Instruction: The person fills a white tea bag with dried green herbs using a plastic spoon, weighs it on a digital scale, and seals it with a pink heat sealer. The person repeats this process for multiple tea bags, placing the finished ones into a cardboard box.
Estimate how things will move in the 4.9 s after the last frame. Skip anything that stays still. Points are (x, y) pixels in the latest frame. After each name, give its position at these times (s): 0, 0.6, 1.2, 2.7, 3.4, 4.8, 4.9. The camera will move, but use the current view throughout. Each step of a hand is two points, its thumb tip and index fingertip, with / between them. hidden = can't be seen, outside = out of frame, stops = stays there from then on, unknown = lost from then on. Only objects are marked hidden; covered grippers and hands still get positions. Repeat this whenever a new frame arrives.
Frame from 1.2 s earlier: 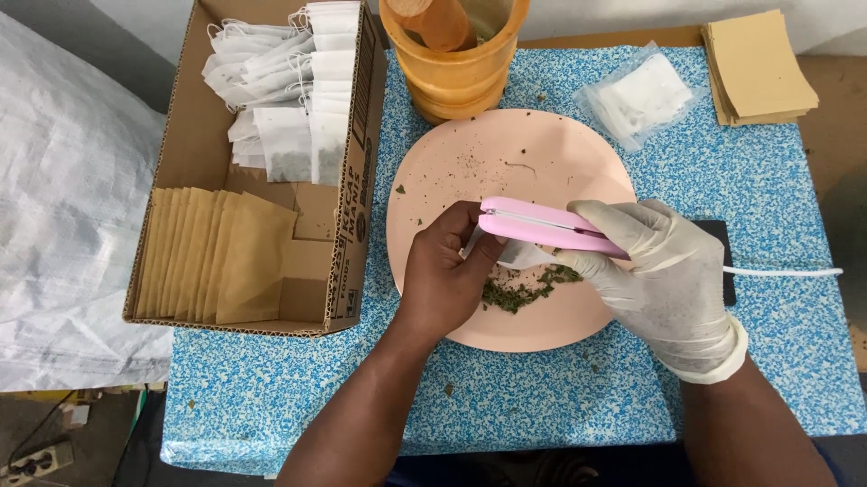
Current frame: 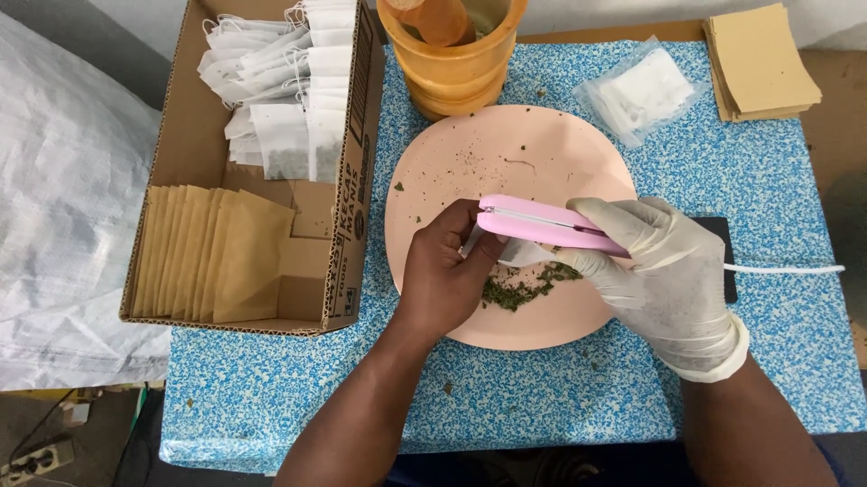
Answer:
pink heat sealer: (596, 233) (595, 233) (595, 233) (595, 234) (593, 234) (837, 189) (816, 204)
left hand: (500, 230)/(506, 212) (500, 227)/(507, 211) (501, 229)/(507, 210) (503, 232)/(510, 213) (502, 233)/(508, 219) (502, 231)/(501, 224) (504, 231)/(500, 232)
right hand: (558, 237)/(575, 212) (557, 237)/(576, 211) (552, 238)/(576, 211) (554, 242)/(578, 210) (555, 236)/(576, 211) (801, 214)/(839, 175) (788, 223)/(811, 196)

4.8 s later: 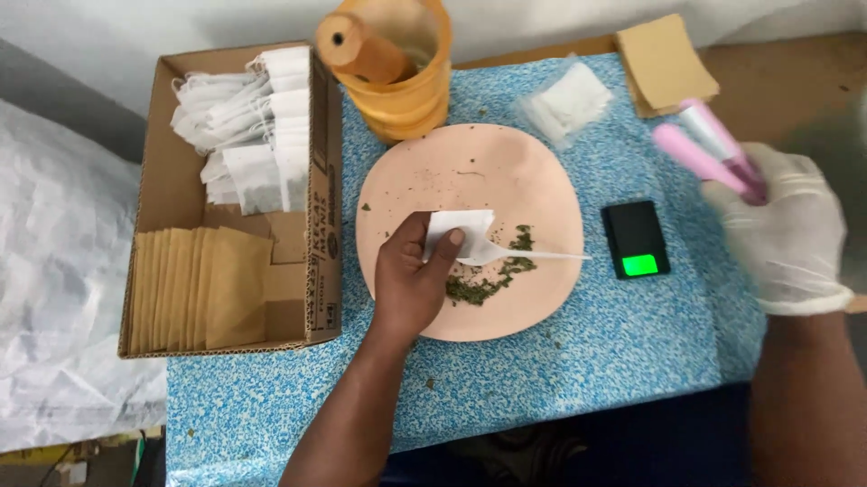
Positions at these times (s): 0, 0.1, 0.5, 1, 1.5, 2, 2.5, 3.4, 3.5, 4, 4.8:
pink heat sealer: (732, 165) (720, 179) (711, 182) (715, 176) (711, 186) stops
white tea bag: (458, 234) (460, 235) (449, 227) (438, 247) (431, 330) (423, 337) (431, 338) (434, 328) (434, 324) (431, 314) (426, 317)
left hand: (457, 234)/(457, 229) (458, 234)/(457, 235) (451, 225)/(444, 228) (438, 247)/(436, 241) (426, 331)/(414, 344) (414, 342)/(415, 332) (417, 334)/(414, 323) (420, 321)/(419, 311) (422, 319)/(419, 309) (419, 311)/(411, 293) (406, 313)/(393, 284)
right hand: (709, 189)/(733, 153) (702, 198)/(718, 173) (689, 197)/(723, 169) (689, 172)/(733, 163) (470, 324)/(461, 256) (447, 331)/(412, 299) (473, 340)/(457, 311) (468, 326)/(450, 298) (469, 324)/(453, 293) (472, 309)/(462, 280) (483, 308)/(478, 290)

